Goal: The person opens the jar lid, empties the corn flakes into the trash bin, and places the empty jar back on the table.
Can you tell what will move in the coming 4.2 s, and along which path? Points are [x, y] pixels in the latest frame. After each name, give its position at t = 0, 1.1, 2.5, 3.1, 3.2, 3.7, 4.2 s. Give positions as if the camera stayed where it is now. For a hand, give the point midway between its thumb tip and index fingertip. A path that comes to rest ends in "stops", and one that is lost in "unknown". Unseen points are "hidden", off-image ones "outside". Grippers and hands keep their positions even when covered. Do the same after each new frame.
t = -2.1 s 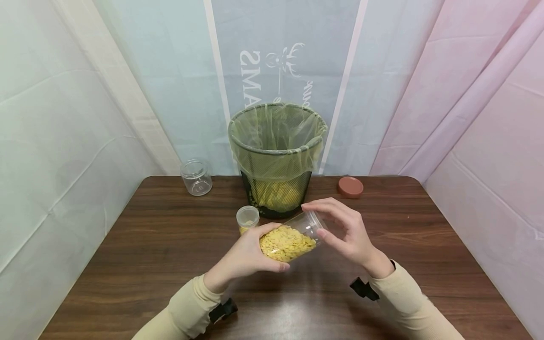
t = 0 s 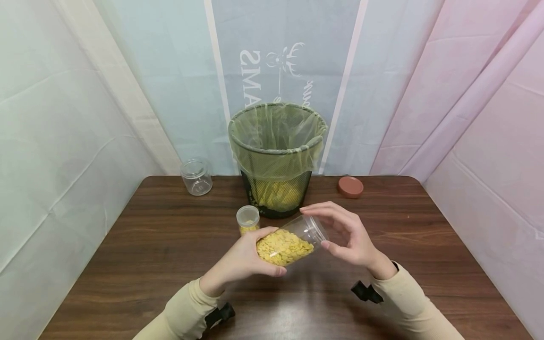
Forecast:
tall clear plastic jar: [288, 243] [284, 233] [287, 236] [282, 232] [280, 230] [268, 225] [259, 222]
clear plastic lid: [316, 230] [310, 221] [312, 216] [320, 211] [322, 210] [328, 209] [333, 210]
left hand: [291, 255] [279, 239] [290, 249] [286, 248] [285, 247] [279, 238] [271, 235]
right hand: [318, 230] [311, 214] [314, 213] [320, 209] [322, 209] [327, 207] [333, 209]

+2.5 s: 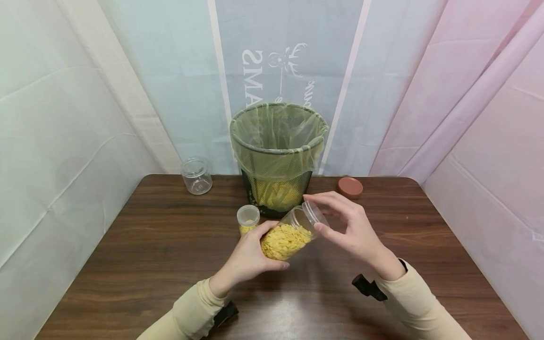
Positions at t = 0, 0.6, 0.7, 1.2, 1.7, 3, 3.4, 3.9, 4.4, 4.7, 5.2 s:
tall clear plastic jar: [288, 235] [283, 231] [281, 230] [270, 224] [260, 222] [237, 203] [230, 197] [223, 192] [218, 190] [214, 189] [211, 189]
clear plastic lid: [314, 215] [322, 211] [324, 210] [329, 209] [334, 211] [346, 206] [349, 204] [352, 205] [355, 203] stops
left hand: [291, 248] [287, 247] [286, 246] [280, 238] [272, 235] [251, 213] [244, 206] [237, 203] [231, 199] [228, 198] [224, 198]
right hand: [315, 213] [322, 209] [323, 209] [329, 207] [334, 209] [346, 203] [350, 202] [352, 202] [355, 202] [356, 202] [360, 200]

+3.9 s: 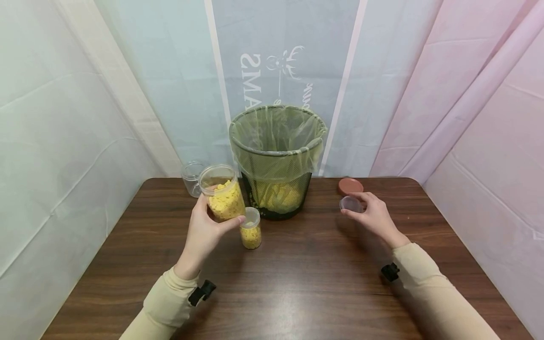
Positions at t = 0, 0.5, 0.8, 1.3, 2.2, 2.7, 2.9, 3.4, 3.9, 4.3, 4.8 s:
tall clear plastic jar: [223, 195] [217, 192] [213, 191] [210, 191] [210, 194] [209, 193] [210, 193] [209, 194] [211, 192] [214, 188] [218, 179]
left hand: [237, 204] [231, 201] [227, 200] [224, 200] [224, 204] [223, 202] [224, 203] [224, 203] [226, 200] [227, 197] [231, 189]
right hand: [352, 203] [355, 202] [356, 202] [360, 201] [360, 201] [358, 206] [359, 207] [359, 208] [361, 204] [366, 190] [363, 178]

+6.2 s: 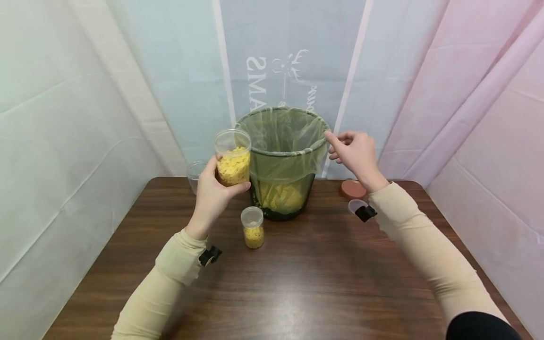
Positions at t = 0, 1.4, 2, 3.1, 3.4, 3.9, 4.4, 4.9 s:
tall clear plastic jar: [233, 159] [235, 142] [240, 134] [248, 121] [248, 122] [249, 125] stops
left hand: [243, 170] [240, 152] [238, 142] [239, 126] [238, 123] [240, 122] [241, 126] [241, 127]

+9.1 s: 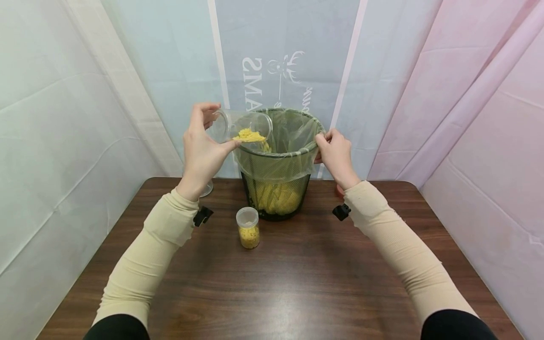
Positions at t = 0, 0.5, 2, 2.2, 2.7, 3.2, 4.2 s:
tall clear plastic jar: [241, 127] [240, 126] [243, 122] [243, 123] [250, 124] [250, 126] [255, 124]
left hand: [232, 122] [232, 121] [240, 114] [241, 112] [239, 107] [235, 109] [257, 106]

